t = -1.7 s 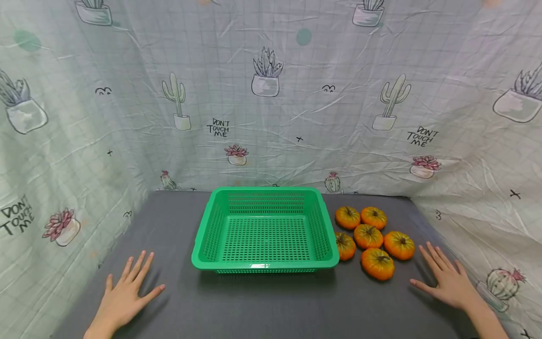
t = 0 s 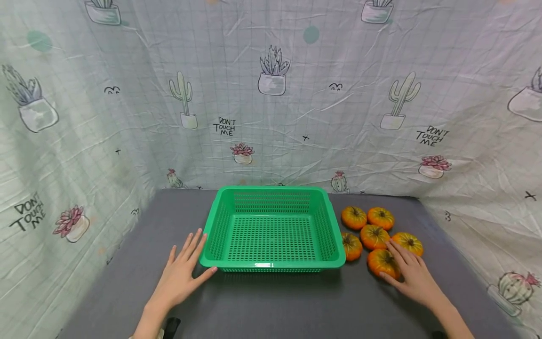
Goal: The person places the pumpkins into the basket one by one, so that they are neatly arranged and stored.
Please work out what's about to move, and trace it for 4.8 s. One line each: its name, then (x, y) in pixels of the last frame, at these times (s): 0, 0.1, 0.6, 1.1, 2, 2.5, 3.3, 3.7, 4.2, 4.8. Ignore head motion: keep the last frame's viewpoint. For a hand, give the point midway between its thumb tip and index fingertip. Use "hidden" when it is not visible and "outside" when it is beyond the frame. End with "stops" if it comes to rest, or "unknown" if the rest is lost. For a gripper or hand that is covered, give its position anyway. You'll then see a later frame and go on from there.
small orange pumpkin: (384, 265) (384, 265) (384, 265) (384, 265) (385, 264) (381, 264) (381, 257) (375, 254) (361, 241) (343, 225)
left hand: (209, 253) (211, 251) (218, 245) (220, 247) (216, 244) stops
right hand: (381, 260) (381, 258) (380, 257) (380, 261) (379, 262) (376, 262) (376, 258) (368, 252) (357, 239) (337, 222)

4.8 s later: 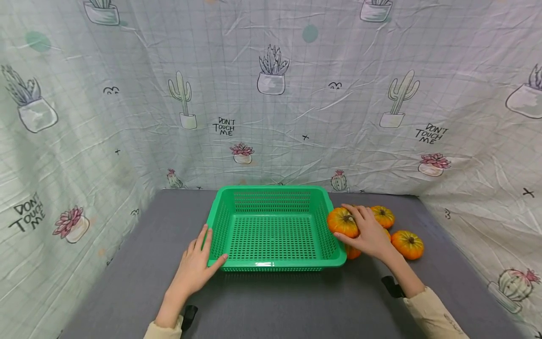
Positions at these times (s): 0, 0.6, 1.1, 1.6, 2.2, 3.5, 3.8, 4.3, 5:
small orange pumpkin: (343, 223) (323, 214) (317, 206) (312, 204) (307, 208) (305, 216) stops
right hand: (338, 221) (319, 213) (313, 205) (306, 203) (301, 208) (302, 209) (304, 210) (306, 215) (317, 220)

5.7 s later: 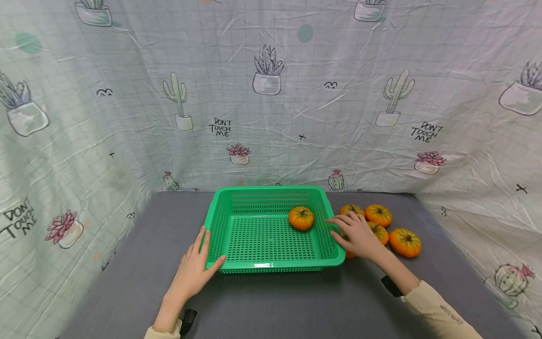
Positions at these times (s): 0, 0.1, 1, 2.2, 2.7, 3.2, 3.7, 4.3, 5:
small orange-green pumpkin: (349, 251) (349, 251) (349, 251) (348, 245) (350, 246) (351, 246) (352, 243) (351, 242) (350, 238)
right hand: (328, 229) (331, 230) (346, 235) (343, 240) (343, 246) (343, 247) (346, 245) (346, 244) (344, 238)

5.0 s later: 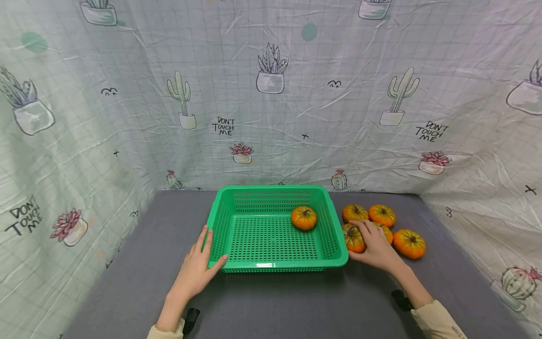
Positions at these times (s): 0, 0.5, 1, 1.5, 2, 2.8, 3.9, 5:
small orange-green pumpkin: (354, 238) (357, 235) (357, 228) (353, 223) (344, 221) (325, 228) (314, 236) (310, 242)
right hand: (347, 238) (353, 233) (354, 227) (348, 223) (337, 220) (318, 228) (308, 236) (306, 237)

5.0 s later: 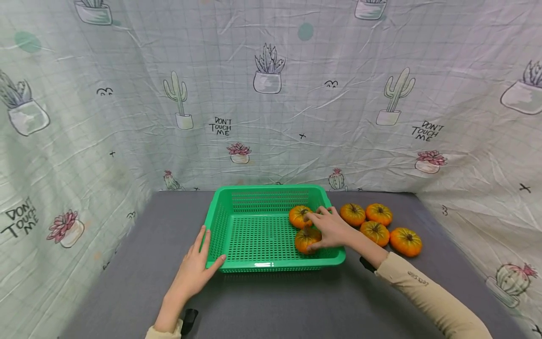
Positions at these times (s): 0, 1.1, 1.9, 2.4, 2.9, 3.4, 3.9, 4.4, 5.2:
right hand: (304, 237) (312, 232) (331, 226) (346, 228) (361, 231) (371, 228) (371, 229) (371, 231) (373, 239)

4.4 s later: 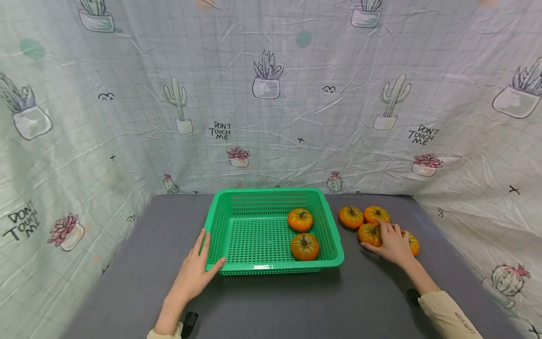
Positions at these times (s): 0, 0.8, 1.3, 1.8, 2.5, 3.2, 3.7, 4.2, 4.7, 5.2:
small orange pumpkin: (372, 236) (371, 236) (371, 237) (371, 236) (367, 235) (355, 230) (349, 222) (340, 218) (324, 213) (312, 198)
right hand: (369, 233) (371, 241) (370, 239) (369, 236) (364, 236) (352, 230) (345, 221) (334, 217) (320, 213) (305, 197)

